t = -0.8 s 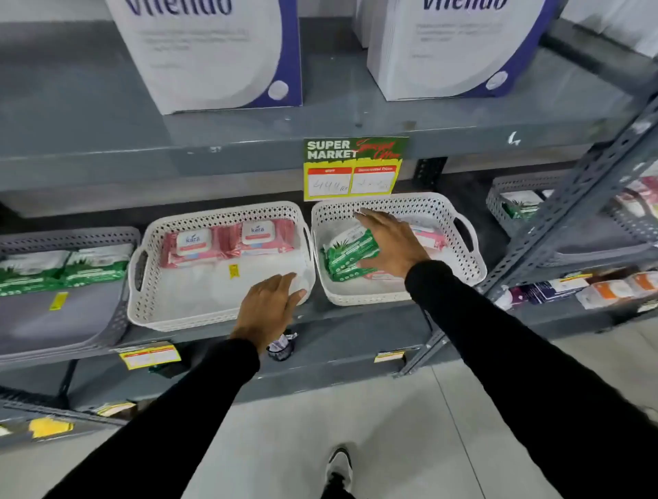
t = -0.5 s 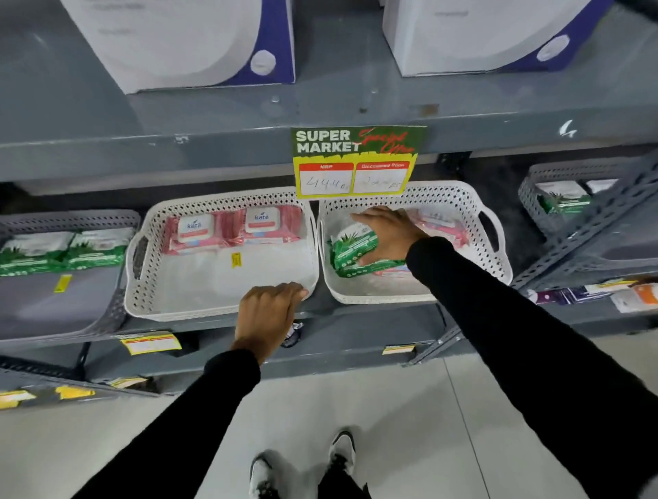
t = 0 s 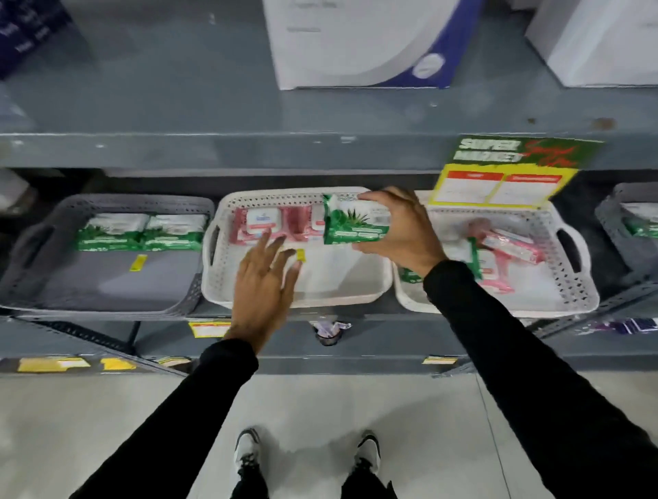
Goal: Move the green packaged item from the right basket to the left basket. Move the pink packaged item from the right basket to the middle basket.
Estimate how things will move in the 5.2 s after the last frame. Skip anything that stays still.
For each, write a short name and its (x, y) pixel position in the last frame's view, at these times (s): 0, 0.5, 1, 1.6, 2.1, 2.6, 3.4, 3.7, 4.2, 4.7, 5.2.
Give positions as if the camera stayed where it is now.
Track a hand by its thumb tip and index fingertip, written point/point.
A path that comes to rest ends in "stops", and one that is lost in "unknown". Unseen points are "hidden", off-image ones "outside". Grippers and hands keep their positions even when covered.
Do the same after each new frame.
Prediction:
green wipes pack: (356, 220) (133, 241) (158, 256) stops
green wipes pack: (452, 261) (452, 261) (452, 261) (427, 261) (327, 219) (75, 250) (96, 255) stops
pink Kara wipes pack: (490, 271) (490, 271) (490, 271) (490, 271) (490, 271) (490, 271) (490, 271) (464, 264) (408, 229) (311, 245) (324, 247)
left hand: (295, 264)/(293, 256) (111, 299)/(124, 303) (161, 287)/(171, 269) (333, 308)/(334, 301) (278, 295)/(287, 291) (68, 309)/(78, 314) (269, 299)/(278, 283) (346, 307)/(347, 296) (304, 294)/(310, 283) (249, 299)/(257, 298) (358, 300)/(356, 288)
right hand: (350, 248)/(362, 202) (129, 276)/(149, 224) (175, 259)/(187, 208) (428, 284)/(438, 239) (307, 250)/(324, 204) (81, 271)/(82, 227) (367, 258)/(381, 220) (474, 294)/(463, 242) (405, 259)/(411, 210) (330, 266)/(309, 225) (438, 239)/(459, 224)

